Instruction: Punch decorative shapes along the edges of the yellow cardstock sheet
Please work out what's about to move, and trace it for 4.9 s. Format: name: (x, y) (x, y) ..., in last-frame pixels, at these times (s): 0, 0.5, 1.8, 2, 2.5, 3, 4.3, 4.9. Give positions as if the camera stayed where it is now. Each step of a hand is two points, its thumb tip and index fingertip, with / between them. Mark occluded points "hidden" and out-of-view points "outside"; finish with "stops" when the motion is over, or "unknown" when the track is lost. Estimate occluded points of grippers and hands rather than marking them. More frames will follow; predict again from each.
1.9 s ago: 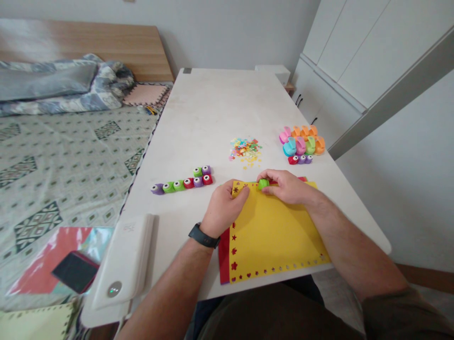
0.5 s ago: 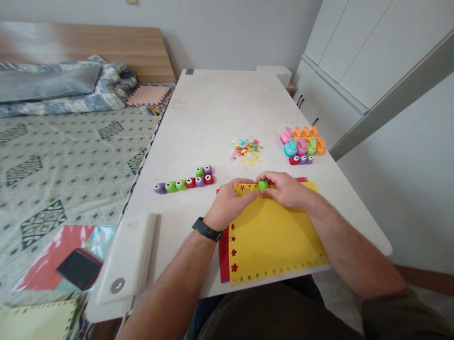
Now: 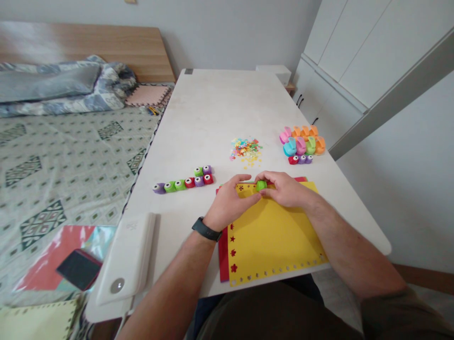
small green craft punch: (261, 186) (261, 186) (260, 188) (259, 188) (259, 188) (259, 186) (267, 167) (266, 166)
left hand: (262, 194)/(253, 178) (263, 193)/(257, 183) (263, 194)/(257, 186) (263, 194)/(257, 186) (262, 195)/(256, 186) (262, 194)/(255, 185) (249, 191)/(251, 187) (248, 190)/(251, 188)
right hand: (262, 193)/(255, 185) (262, 193)/(253, 185) (261, 194)/(253, 188) (261, 194)/(254, 188) (262, 194)/(253, 189) (262, 193)/(253, 187) (273, 163)/(265, 165) (269, 162)/(263, 165)

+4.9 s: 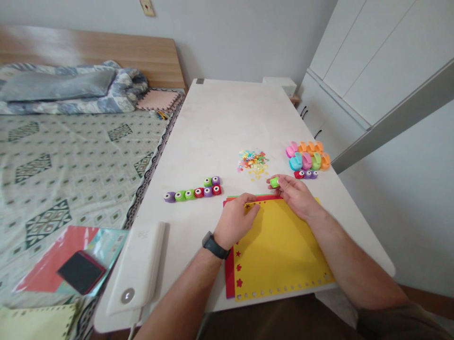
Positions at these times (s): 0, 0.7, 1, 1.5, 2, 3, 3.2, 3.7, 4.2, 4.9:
yellow cardstock sheet: (282, 246) (285, 249) (284, 249) (284, 249) (292, 250) (292, 251) (291, 251) (292, 251) (293, 251) (286, 251)
small green craft punch: (275, 182) (266, 176) (269, 175) (275, 173) (309, 165) (320, 173) stops
right hand: (279, 179)/(272, 180) (266, 171)/(265, 174) (271, 170)/(269, 173) (279, 168)/(275, 172) (308, 170)/(309, 160) (321, 177)/(320, 171) (320, 176)/(319, 172) (320, 177)/(320, 172) (309, 166)/(309, 159) (207, 183)/(207, 176)

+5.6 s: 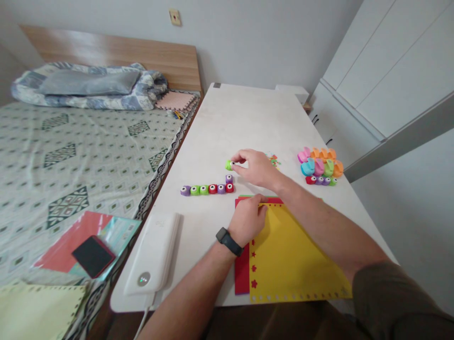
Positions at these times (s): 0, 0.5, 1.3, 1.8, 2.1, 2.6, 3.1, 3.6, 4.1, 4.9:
small green craft punch: (230, 165) (284, 186) (285, 199) stops
left hand: (264, 207)/(269, 203) (261, 200)/(265, 197) (263, 200)/(266, 197) (265, 201)/(268, 197) (266, 201)/(269, 198) (267, 201)/(271, 198) (266, 201)/(271, 198) (266, 201)/(271, 198) (265, 200)/(268, 197) (290, 213)/(285, 196)
right hand: (233, 167)/(232, 165) (287, 190)/(286, 183) (287, 206)/(279, 193) (287, 208)/(279, 199) stops

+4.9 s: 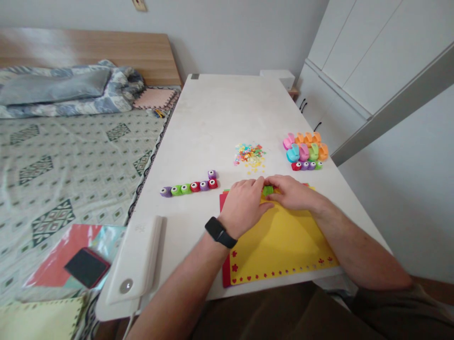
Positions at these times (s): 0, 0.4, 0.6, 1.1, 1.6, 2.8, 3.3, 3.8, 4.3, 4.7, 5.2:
small green craft punch: (268, 191) (267, 192) (266, 192) (267, 192) (266, 193) (264, 195) (264, 194) (265, 194) (268, 181) (269, 176) (270, 175)
left hand: (272, 203)/(267, 186) (275, 204)/(264, 192) (274, 204)/(264, 192) (274, 202)/(264, 192) (273, 203)/(263, 193) (273, 205)/(262, 194) (273, 206)/(261, 195) (267, 209)/(259, 184) (255, 198)/(255, 192) (256, 196)/(257, 191) (257, 200)/(255, 195)
right hand: (269, 196)/(262, 190) (269, 198)/(265, 194) (268, 198)/(264, 195) (267, 198)/(266, 195) (265, 199)/(264, 196) (266, 200)/(260, 196) (266, 201)/(260, 196) (265, 201)/(258, 192) (268, 186)/(264, 178) (272, 173)/(266, 175) (274, 171)/(269, 176)

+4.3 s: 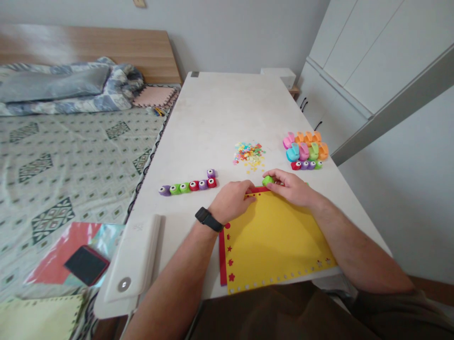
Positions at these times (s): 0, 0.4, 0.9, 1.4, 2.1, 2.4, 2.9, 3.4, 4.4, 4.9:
small green craft punch: (267, 180) (268, 176) (269, 175) (268, 180) (267, 180) (270, 175) (274, 172) (281, 165) (283, 165) (274, 169)
left hand: (254, 197)/(254, 192) (255, 196)/(256, 191) (256, 200)/(254, 195) (253, 208)/(256, 205) (253, 218)/(255, 217) (256, 220)/(255, 222) (257, 231)/(261, 225) stops
right hand: (267, 185)/(263, 178) (272, 172)/(265, 175) (273, 171)/(268, 176) (270, 177)/(267, 183) (269, 177)/(266, 181) (273, 172)/(269, 175) (277, 168)/(274, 171) (287, 157)/(277, 170) (288, 155)/(279, 170) (273, 163)/(278, 169)

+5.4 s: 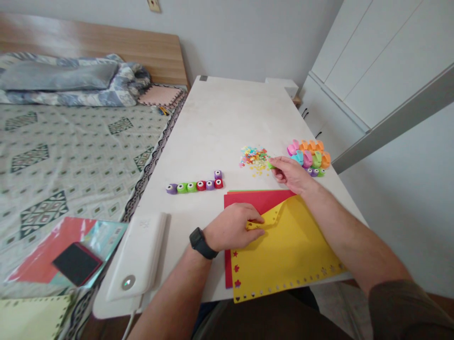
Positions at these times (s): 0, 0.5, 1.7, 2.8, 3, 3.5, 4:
small green craft punch: (270, 165) (268, 167) (266, 164) (336, 170) (330, 172) stops
left hand: (264, 232)/(266, 226) (264, 232)/(265, 227) (263, 232)/(264, 226) (260, 218)/(259, 221) (260, 219)/(259, 222) (259, 218)/(258, 222) (259, 215)/(257, 219)
right hand: (268, 161)/(275, 166) (263, 162)/(271, 166) (263, 160)/(270, 165) (337, 169)/(334, 167) (332, 174)/(329, 171) (327, 175)/(328, 171) (327, 176)/(329, 171)

